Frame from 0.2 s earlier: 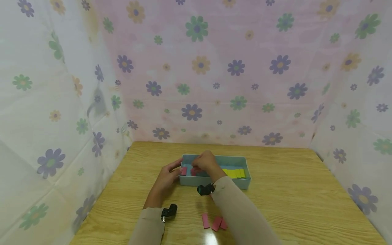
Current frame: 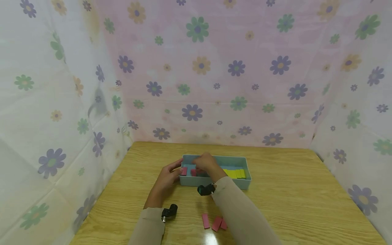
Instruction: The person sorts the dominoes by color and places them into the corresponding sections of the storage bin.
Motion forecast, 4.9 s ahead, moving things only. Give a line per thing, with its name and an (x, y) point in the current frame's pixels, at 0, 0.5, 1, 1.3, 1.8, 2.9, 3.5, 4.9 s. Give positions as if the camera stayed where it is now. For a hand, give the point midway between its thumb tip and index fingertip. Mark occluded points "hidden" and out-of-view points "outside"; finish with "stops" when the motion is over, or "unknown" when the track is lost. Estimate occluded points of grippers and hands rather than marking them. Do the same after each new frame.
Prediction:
right hand: (197, 163) (197, 156) (195, 156) (195, 156) (195, 157) (214, 164) (225, 176) (230, 196)

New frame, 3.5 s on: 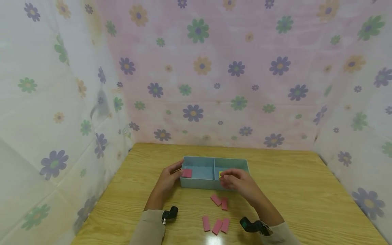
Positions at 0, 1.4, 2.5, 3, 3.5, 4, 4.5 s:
pink domino: (225, 203) (226, 200) (232, 201) (232, 199) stops
right hand: (226, 176) (231, 196) (235, 201) (234, 203) (236, 202) (236, 201) (236, 198)

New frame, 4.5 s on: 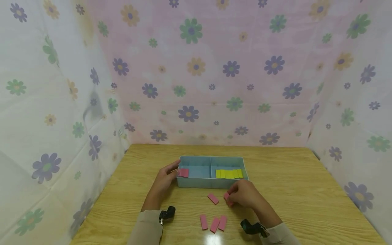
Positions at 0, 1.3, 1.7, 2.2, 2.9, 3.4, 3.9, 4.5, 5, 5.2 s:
pink domino: (228, 199) (215, 176) (212, 172) (208, 168) (201, 164) (198, 165) (197, 166) (195, 168) (195, 173) (194, 174)
right hand: (231, 199) (219, 174) (215, 170) (211, 167) (204, 162) (201, 163) (199, 165) (196, 167) stops

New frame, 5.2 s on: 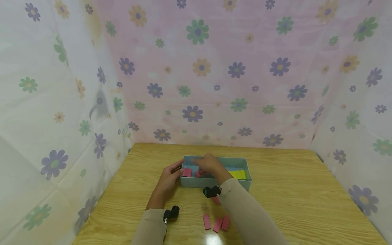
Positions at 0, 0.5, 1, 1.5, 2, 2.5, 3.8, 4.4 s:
right hand: (199, 164) (198, 160) (196, 162) (197, 162) (199, 157) (212, 164) (226, 190) (220, 196)

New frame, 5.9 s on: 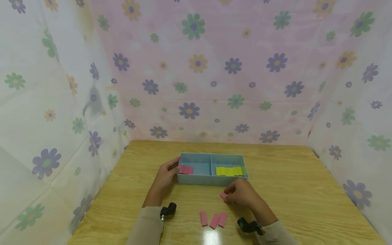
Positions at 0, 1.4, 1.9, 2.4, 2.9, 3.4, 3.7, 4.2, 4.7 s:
pink domino: (225, 197) (227, 198) (226, 195) (222, 184) (220, 173) (214, 166) (210, 165) (206, 163) (202, 162)
right hand: (228, 198) (230, 198) (228, 194) (226, 183) (223, 171) (218, 164) (214, 162) (210, 161) (205, 160)

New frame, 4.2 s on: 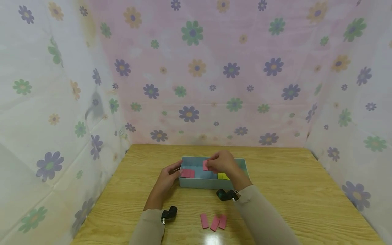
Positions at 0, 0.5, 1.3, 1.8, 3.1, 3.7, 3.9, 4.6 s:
pink domino: (205, 165) (202, 164) (198, 167) (199, 168) (199, 169) (197, 175) stops
right hand: (210, 163) (205, 163) (201, 167) (201, 167) (200, 168) (200, 170) (198, 170) (203, 163)

